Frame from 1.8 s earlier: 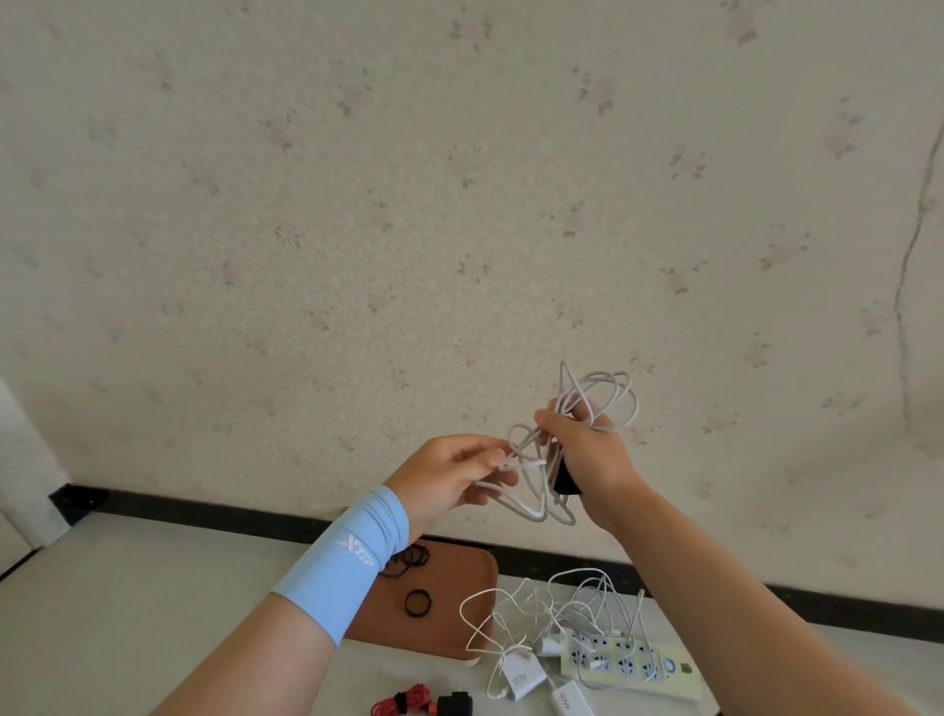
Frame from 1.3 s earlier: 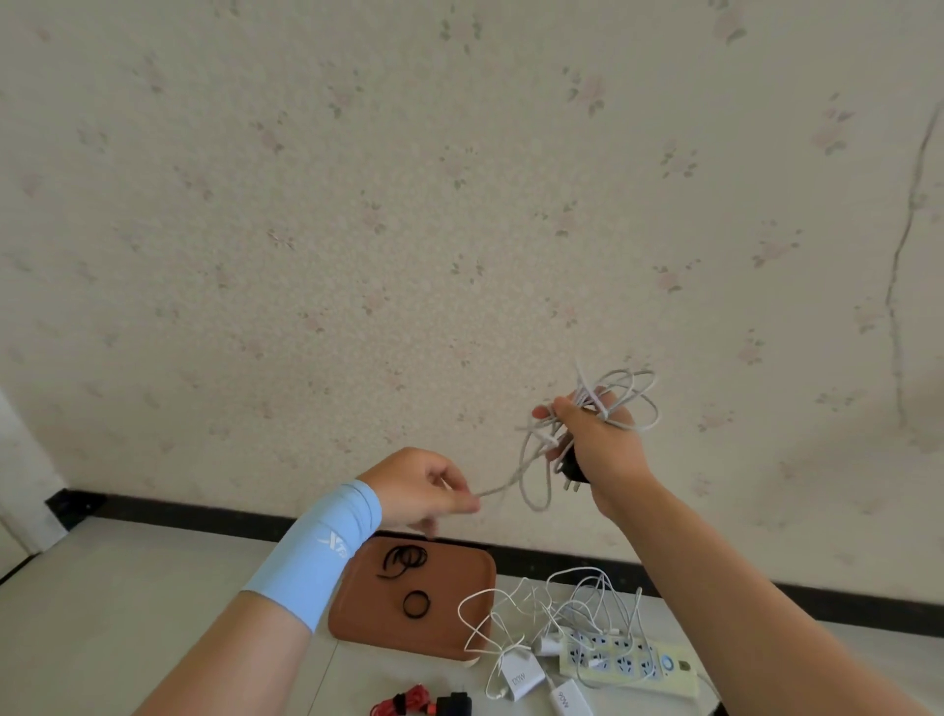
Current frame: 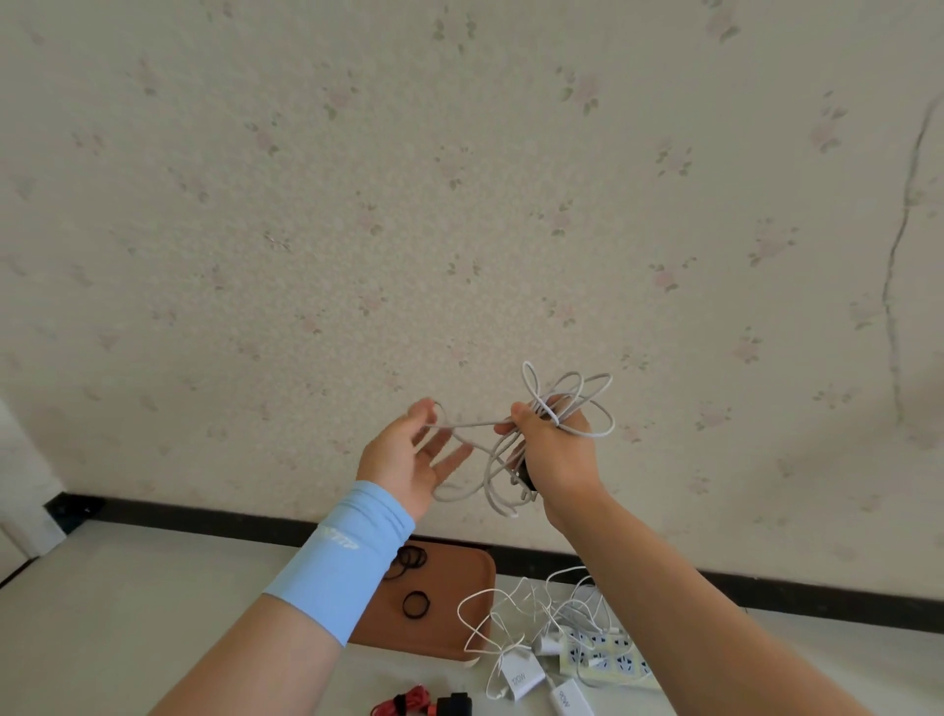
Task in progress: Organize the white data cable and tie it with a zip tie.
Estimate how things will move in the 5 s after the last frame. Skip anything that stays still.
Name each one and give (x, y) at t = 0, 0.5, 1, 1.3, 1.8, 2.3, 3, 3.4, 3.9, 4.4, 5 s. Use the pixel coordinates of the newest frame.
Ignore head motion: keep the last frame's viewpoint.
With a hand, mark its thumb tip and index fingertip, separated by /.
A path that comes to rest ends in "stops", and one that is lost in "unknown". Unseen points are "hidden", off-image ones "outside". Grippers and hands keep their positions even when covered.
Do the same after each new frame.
white cable with black plug: (531, 440) (556, 440) (559, 440) (569, 449) (550, 447) (527, 451) (536, 449) (532, 450) (573, 428) (534, 470) (506, 465)
left hand: (438, 408)/(437, 405) (526, 468)/(518, 481) (463, 435)/(487, 455) (465, 508)/(488, 505) (463, 527)/(462, 531) (509, 466)/(502, 458) (430, 422)/(430, 428) (464, 415)/(461, 420) (427, 454)/(455, 436) (492, 494)/(471, 548) (505, 509)/(499, 526)
right hand: (519, 407)/(524, 416) (554, 431)/(552, 433) (565, 419)/(559, 427) (565, 423)/(561, 428) (545, 414)/(540, 423) (501, 423)/(498, 433) (536, 401)/(524, 409) (532, 404)/(524, 412) (582, 386)/(576, 391) (515, 412)/(514, 431) (497, 421)/(493, 436)

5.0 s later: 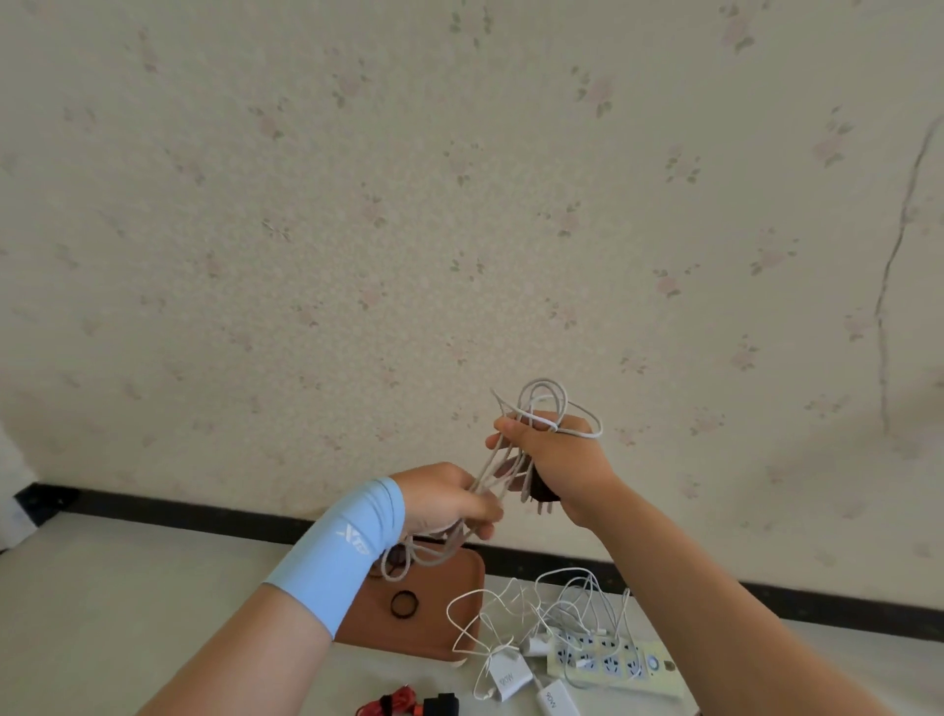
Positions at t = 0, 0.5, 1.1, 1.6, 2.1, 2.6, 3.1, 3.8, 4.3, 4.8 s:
white cable with black plug: (509, 465) (495, 477) (473, 491) (509, 505) (492, 552) (509, 477) (484, 484) (495, 454) (484, 473) (479, 479)
left hand: (507, 509)/(501, 526) (457, 423)/(471, 451) (465, 433)/(471, 437) (442, 535)/(434, 519) (512, 484)/(527, 493) (503, 509)/(509, 495) (487, 486)/(451, 494) (477, 425)/(465, 468) (474, 396)/(498, 431) (476, 395)/(501, 407)
right hand: (501, 420)/(497, 435) (461, 458)/(478, 491) (465, 546)/(474, 569) (500, 536)/(505, 548) (491, 580)/(508, 577) (505, 502)/(525, 507) (492, 514)/(493, 520) (477, 454)/(482, 478) (444, 504)/(456, 522) (448, 511)/(463, 520)

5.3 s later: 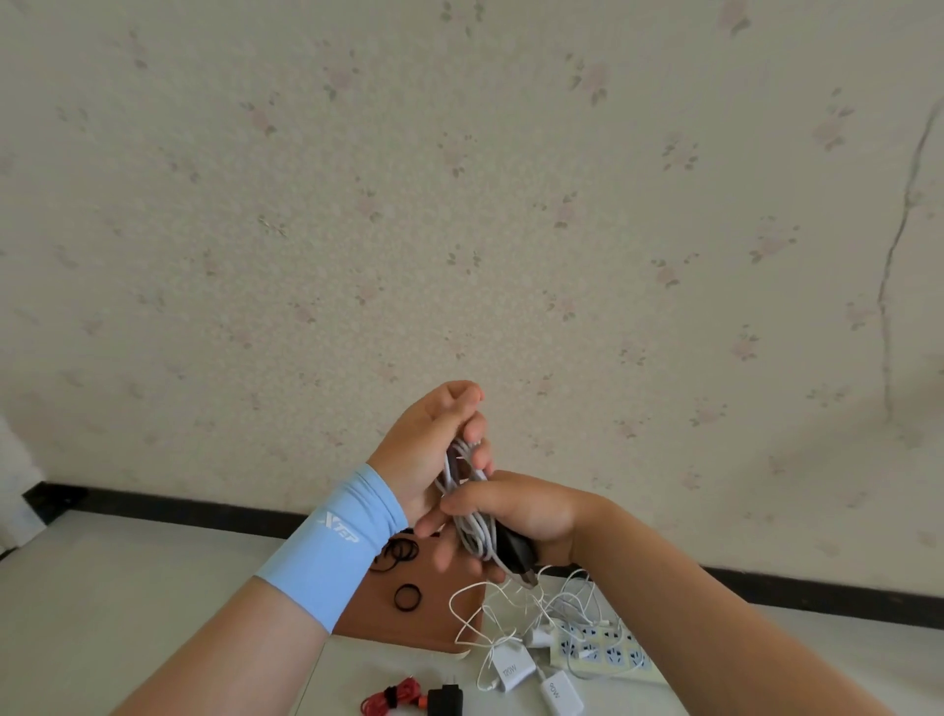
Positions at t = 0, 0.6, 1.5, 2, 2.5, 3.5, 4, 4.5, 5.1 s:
white cable with black plug: (475, 509) (460, 467) (456, 486) (456, 510) (447, 514) (360, 567) (368, 567) (404, 487) (486, 428)
black cable tie: (407, 596) (407, 596) (407, 596) (407, 596) (407, 596) (404, 598) (414, 585) (438, 493) (529, 422)
left hand: (483, 395)/(484, 403) (436, 371)/(460, 382) (497, 459)/(487, 485) (497, 519)/(489, 526) (482, 520)/(474, 528) (377, 557)/(381, 572) (390, 555)/(383, 560) (429, 477)/(425, 491) (516, 415)/(512, 429)
right hand: (436, 505)/(416, 536) (439, 484)/(458, 514) (488, 420)/(481, 398) (459, 431)/(489, 469) (443, 445)/(447, 467) (413, 620)/(416, 617) (414, 575)/(403, 574) (432, 499)/(430, 479) (527, 453)/(520, 431)

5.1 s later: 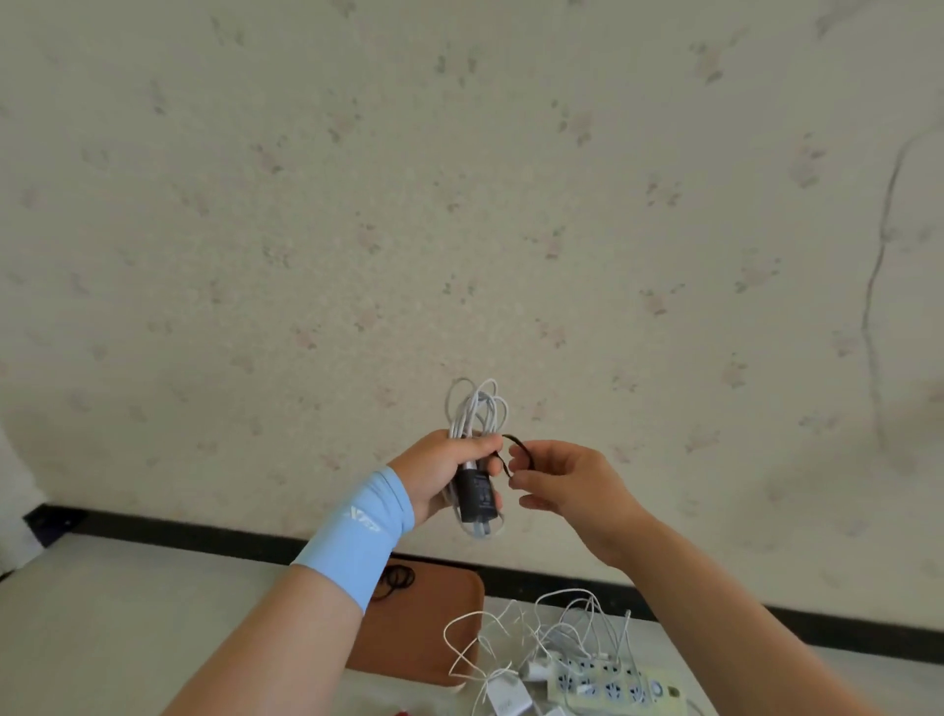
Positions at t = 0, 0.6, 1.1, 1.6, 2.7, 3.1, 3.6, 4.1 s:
white cable with black plug: (475, 455) (476, 465) (515, 471) (519, 490) (522, 482) (506, 473) (496, 467) (498, 456)
black cable tie: (518, 449) (519, 458) (549, 456) (574, 489) (566, 456) (572, 454) (500, 461) (525, 498)
left hand: (504, 441)/(501, 456) (513, 458)/(503, 472) (546, 464)/(549, 468) (545, 484)/(543, 499) (539, 488)/(547, 487) (518, 473)/(519, 483) (506, 474)/(515, 480) (486, 427)/(502, 472)
right hand: (517, 479)/(509, 457) (558, 453)/(548, 462) (562, 422)/(533, 434) (547, 414)/(545, 447) (523, 422)/(553, 421) (566, 410)/(553, 432) (493, 449)/(494, 451) (495, 441)/(501, 445)

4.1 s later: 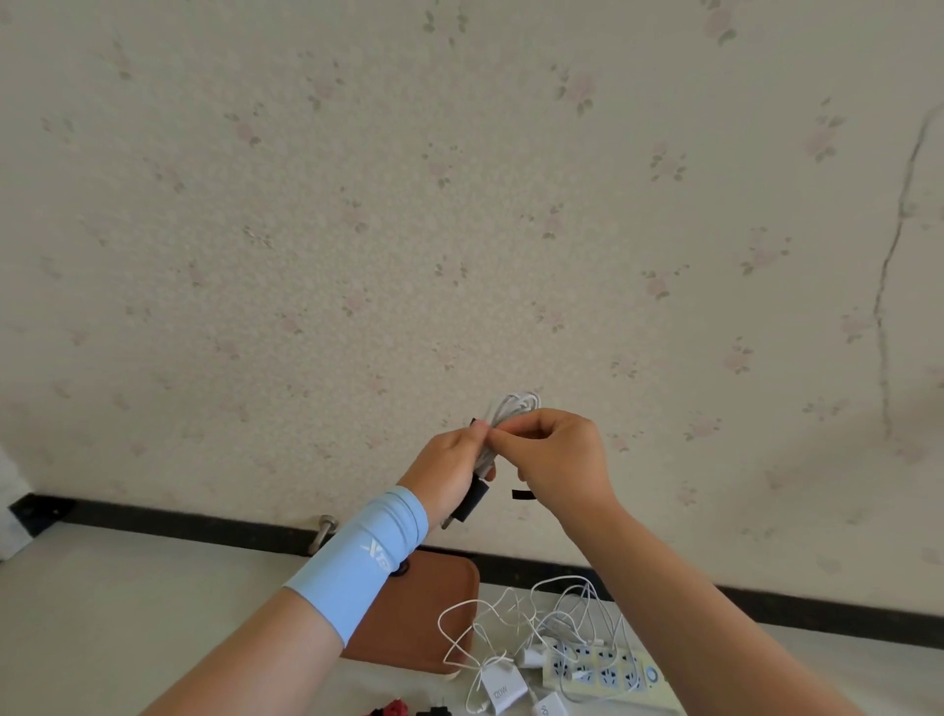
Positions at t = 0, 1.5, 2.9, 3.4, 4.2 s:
white cable with black plug: (491, 447) (477, 499) (426, 518) (444, 496) (451, 499)
black cable tie: (519, 492) (469, 495) (438, 481) (447, 472) (461, 478)
left hand: (479, 416)/(495, 464) (466, 455)/(453, 493) (430, 460)/(436, 490) (433, 424)/(439, 462) (462, 469)/(464, 478)
right hand: (488, 432)/(494, 436) (473, 462)/(468, 470) (443, 497)/(440, 500) (443, 498)/(459, 462) (464, 504)/(473, 482)

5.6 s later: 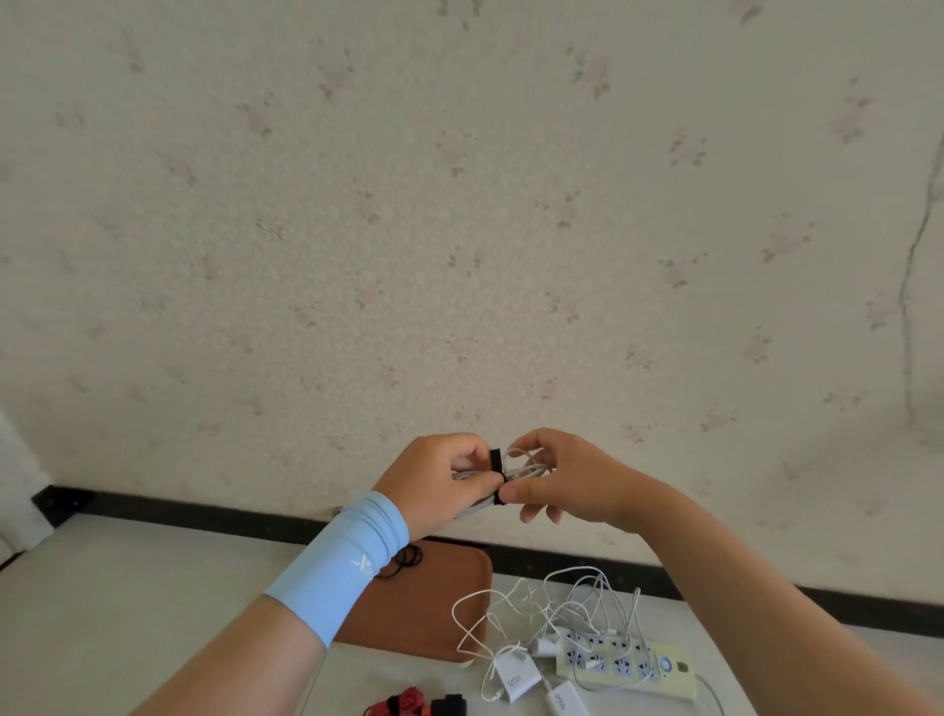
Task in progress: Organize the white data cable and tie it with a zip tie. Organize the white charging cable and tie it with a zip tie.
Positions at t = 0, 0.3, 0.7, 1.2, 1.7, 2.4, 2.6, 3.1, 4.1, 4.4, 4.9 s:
white cable with black plug: (494, 481) (497, 477) (496, 469) (481, 475) (478, 464) (467, 508) (439, 526) (397, 663) (439, 684) stops
black cable tie: (497, 474) (496, 474) (497, 475) (489, 480) (488, 450) (466, 494) (443, 511) (402, 661) (419, 705) outside hidden
tangled white charging cable: (503, 620) (503, 620) (503, 620) (503, 620) (503, 620) (503, 620) (503, 620) (503, 620) (495, 620) (505, 610) (510, 602)
left hand: (499, 475)/(496, 475) (491, 461)/(489, 469) (494, 457)/(501, 459) (487, 459)/(491, 471) (480, 445)/(472, 435) (455, 477)/(461, 472) (431, 499)/(434, 491) (382, 657)/(401, 641) (478, 649)/(478, 650) (545, 629)/(555, 630) (512, 647)/(531, 639)
right hand: (499, 496)/(509, 455) (501, 488)/(510, 435) (502, 477)/(510, 428) (486, 472)/(499, 411) (489, 460)/(480, 458) (463, 519)/(468, 496) (463, 542)/(465, 508) (420, 680)/(429, 652) (513, 675)/(495, 678) (581, 649)/(566, 657) (544, 642)/(538, 618)

